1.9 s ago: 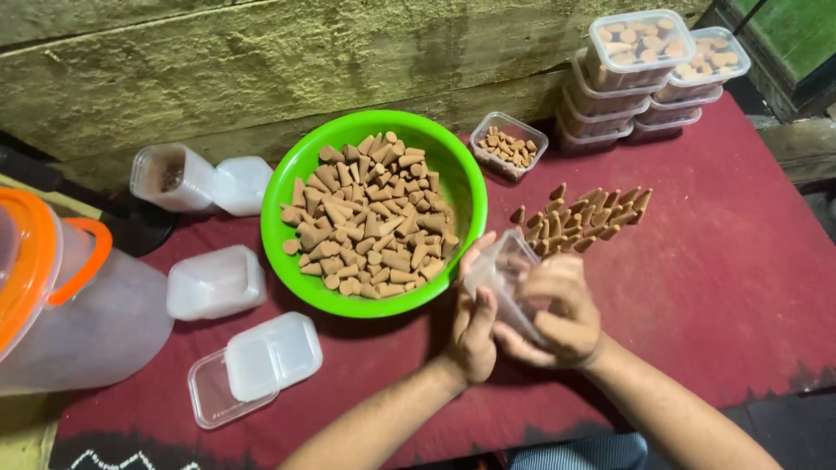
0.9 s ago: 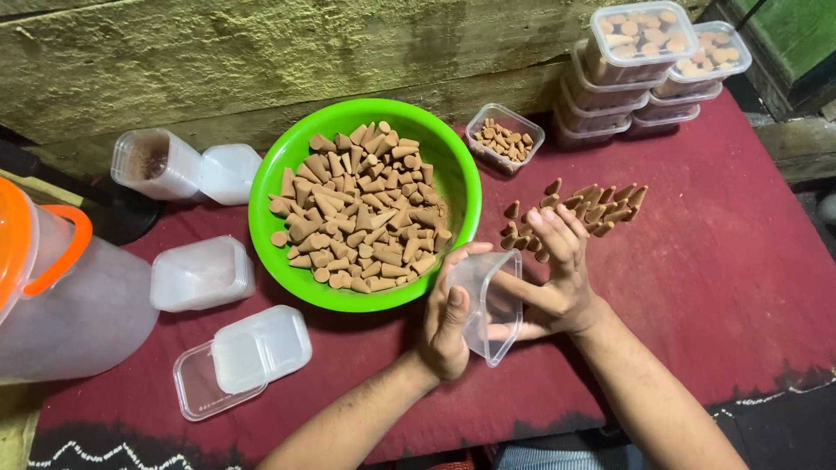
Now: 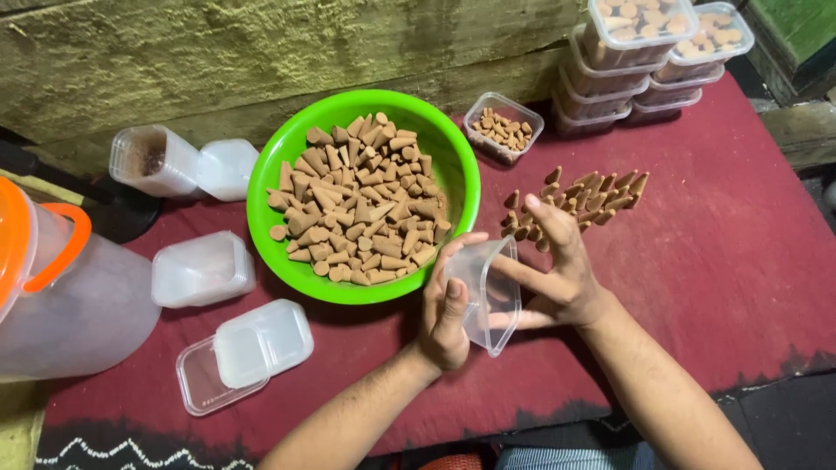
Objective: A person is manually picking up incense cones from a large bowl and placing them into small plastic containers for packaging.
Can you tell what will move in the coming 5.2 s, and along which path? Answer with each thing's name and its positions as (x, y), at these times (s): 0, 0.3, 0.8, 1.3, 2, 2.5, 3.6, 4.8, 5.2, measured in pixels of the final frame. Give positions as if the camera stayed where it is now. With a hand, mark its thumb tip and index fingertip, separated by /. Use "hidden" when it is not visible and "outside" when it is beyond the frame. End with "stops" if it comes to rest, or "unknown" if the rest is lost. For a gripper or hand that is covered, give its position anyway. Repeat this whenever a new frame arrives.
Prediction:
clear rectangular plastic container: (483, 294) (476, 292) (480, 294) (472, 290) (514, 306) (502, 305) (473, 298) (460, 301) (490, 312)
left hand: (448, 277)/(476, 229) (441, 283)/(470, 233) (431, 297)/(463, 232) (459, 307)/(456, 236) (511, 321)/(502, 248) (478, 293)/(503, 249) (421, 310)/(459, 241) (397, 320)/(439, 247) (444, 316)/(489, 257)
right hand: (486, 270)/(482, 269) (473, 321)/(471, 287) (490, 301)/(495, 301) (486, 345)/(461, 326) (557, 355)/(495, 300) (541, 332)/(512, 280) (525, 346)/(475, 303) (584, 248)/(520, 228) (532, 257)/(535, 265)

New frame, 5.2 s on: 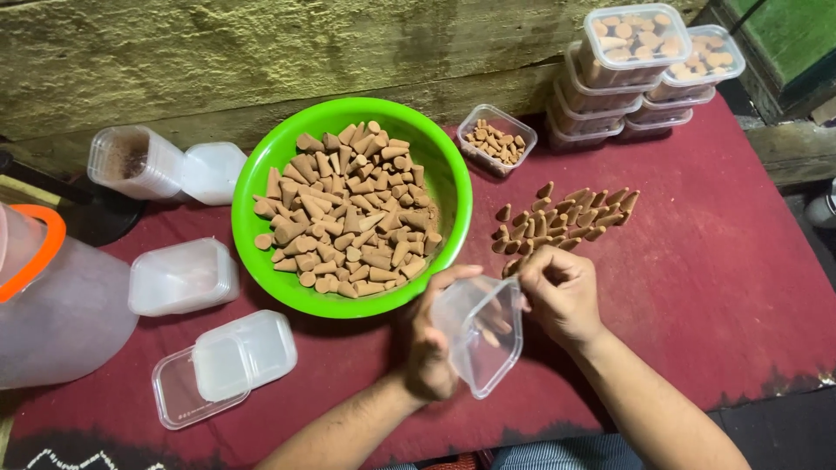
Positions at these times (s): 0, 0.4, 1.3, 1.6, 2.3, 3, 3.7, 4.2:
clear rectangular plastic container: (478, 332) (500, 325) (539, 306) (530, 321) (480, 328) (480, 320) stops
left hand: (431, 336)/(479, 273) (449, 275)/(510, 269) (529, 349)/(509, 304) (519, 363)/(504, 327) (467, 371)/(458, 306) (476, 353)/(468, 280) (470, 349)/(463, 281) (474, 354)/(462, 276)
right hand: (521, 274)/(525, 282) (528, 292)/(522, 267) (603, 254)/(561, 239) (593, 254)/(559, 239) (506, 281)/(498, 280) (537, 244)/(546, 243) (546, 255)/(547, 251) (532, 257)/(545, 257)

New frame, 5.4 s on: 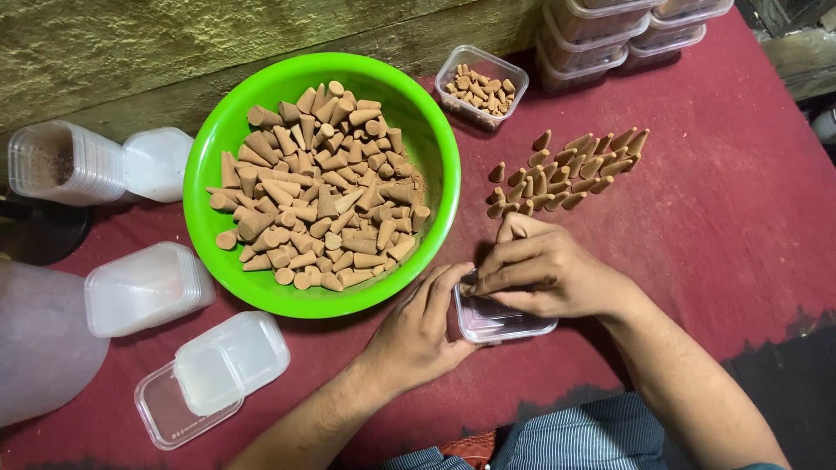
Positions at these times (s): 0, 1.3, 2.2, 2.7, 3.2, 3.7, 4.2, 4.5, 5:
clear rectangular plastic container: (504, 308) (503, 304) (497, 299) (497, 297) (498, 295) (494, 291) (496, 293) stops
brown incense cone: hidden (539, 215) (489, 279) stops
brown incense cone: hidden hidden hidden (513, 206) (518, 255) (496, 270) (504, 271) stops
brown incense cone: (495, 210) (495, 210) (495, 210) (495, 210) (495, 210) (495, 210) (495, 210) (495, 209) (501, 252)
right hand: (484, 302)/(474, 291) (542, 213)/(537, 209) (503, 296)/(494, 280) (511, 215)/(515, 202) (534, 252)/(539, 247) (504, 278)/(499, 268) (520, 212)/(516, 200) (508, 209)/(504, 195) (523, 255)/(521, 247)

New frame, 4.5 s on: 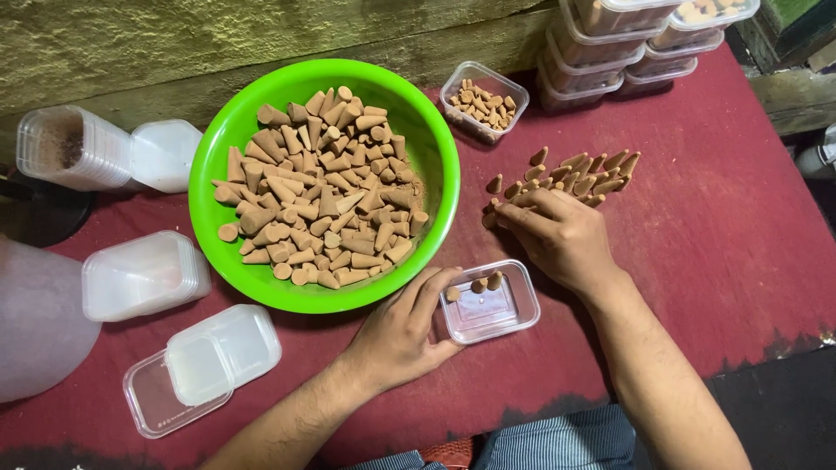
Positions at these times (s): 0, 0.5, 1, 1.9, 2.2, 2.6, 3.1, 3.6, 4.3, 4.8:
brown incense cone: (490, 219) (492, 261) (467, 287) (472, 281) stops
brown incense cone: hidden hidden (533, 213) (533, 213) (532, 213) (530, 214) (516, 271) (495, 297) (458, 306) (462, 301)
left hand: (465, 334)/(456, 271) (464, 334)/(454, 276) (464, 335)/(453, 303) (466, 339)/(458, 304) (468, 339)/(461, 304) (466, 337)/(460, 306) (467, 335)/(459, 305) (461, 338)/(469, 293) (476, 336)/(467, 272) (465, 335)/(463, 270)
right hand: (502, 220)/(499, 206) (514, 264)/(512, 256) (479, 301)/(477, 287) (540, 202)/(551, 193) (532, 218)/(540, 206) (541, 215)/(542, 218) (522, 273)/(523, 270) (502, 299)/(500, 297) (473, 319)/(475, 320) (536, 209)/(539, 198)

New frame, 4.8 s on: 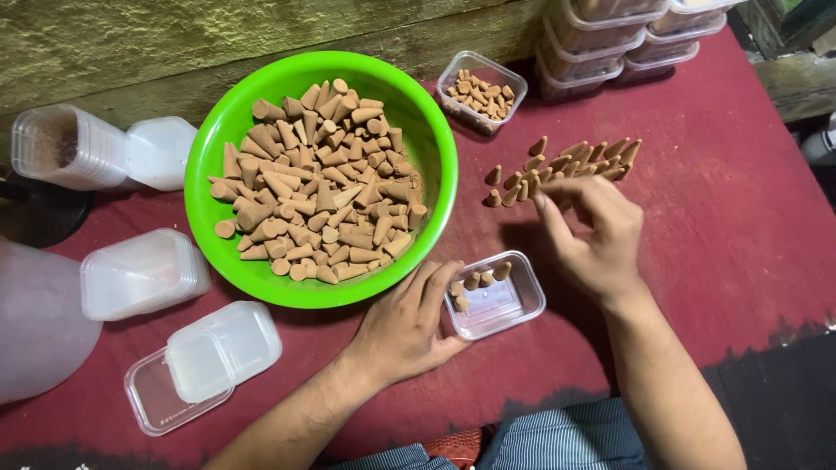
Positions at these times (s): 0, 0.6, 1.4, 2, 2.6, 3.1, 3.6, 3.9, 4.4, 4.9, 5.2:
clear rectangular plastic container: (494, 296) (493, 296) (492, 297) (493, 296) (492, 296) (495, 301) (585, 292) (609, 292) (604, 294) (591, 298) (582, 292)
brown incense cone: (548, 207) (548, 207) (475, 295) (499, 286) stops
brown incense cone: hidden hidden (551, 194) (551, 194) (553, 195) (499, 296) (568, 288) stops
left hand: (467, 329)/(463, 264) (465, 331)/(461, 265) (465, 331)/(463, 263) (463, 331)/(462, 265) (460, 330)/(458, 267) (466, 334)/(466, 270) (567, 328)/(559, 262) (570, 324)/(574, 259) (562, 323)/(576, 260) (544, 253)/(545, 229) (510, 211)/(507, 175)
right hand: (535, 201)/(538, 189) (557, 206)/(557, 208) (479, 298)/(470, 296) (572, 178)/(574, 177) (549, 196)/(545, 192) (523, 305)/(517, 298) (593, 299)/(591, 280) (661, 305)/(667, 279) (620, 327)/(645, 259) (602, 326)/(628, 255) (595, 319)/(620, 249)

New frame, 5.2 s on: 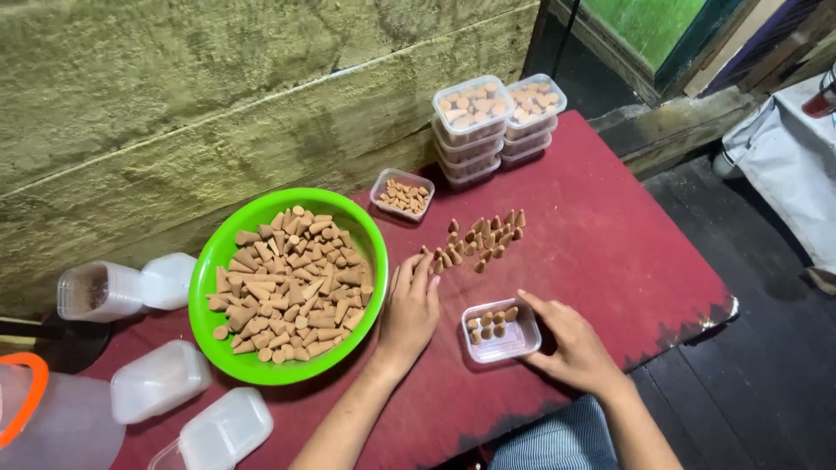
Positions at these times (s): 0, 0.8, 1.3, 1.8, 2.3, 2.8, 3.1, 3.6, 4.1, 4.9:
clear rectangular plastic container: (500, 332) (468, 306) (465, 293) stops
brown incense cone: (423, 264) (441, 279) (451, 278) (465, 294) (483, 284) (476, 292) stops
left hand: (436, 279)/(430, 253) (434, 275)/(444, 268) (447, 276)/(451, 270) (466, 298)/(468, 293) (459, 288)/(449, 280) (453, 286)/(454, 285) (458, 289)/(454, 285) (455, 288)/(452, 284) (461, 298)/(459, 286) (442, 278)/(445, 276)
right hand: (517, 351)/(521, 293) (483, 325)/(490, 274) (472, 323)/(489, 267) (466, 313)/(471, 297) (493, 287)/(493, 285) (481, 290)/(481, 288) (482, 290)/(479, 285) (473, 310)/(478, 299) (484, 305)/(485, 291) (486, 302)/(482, 301)

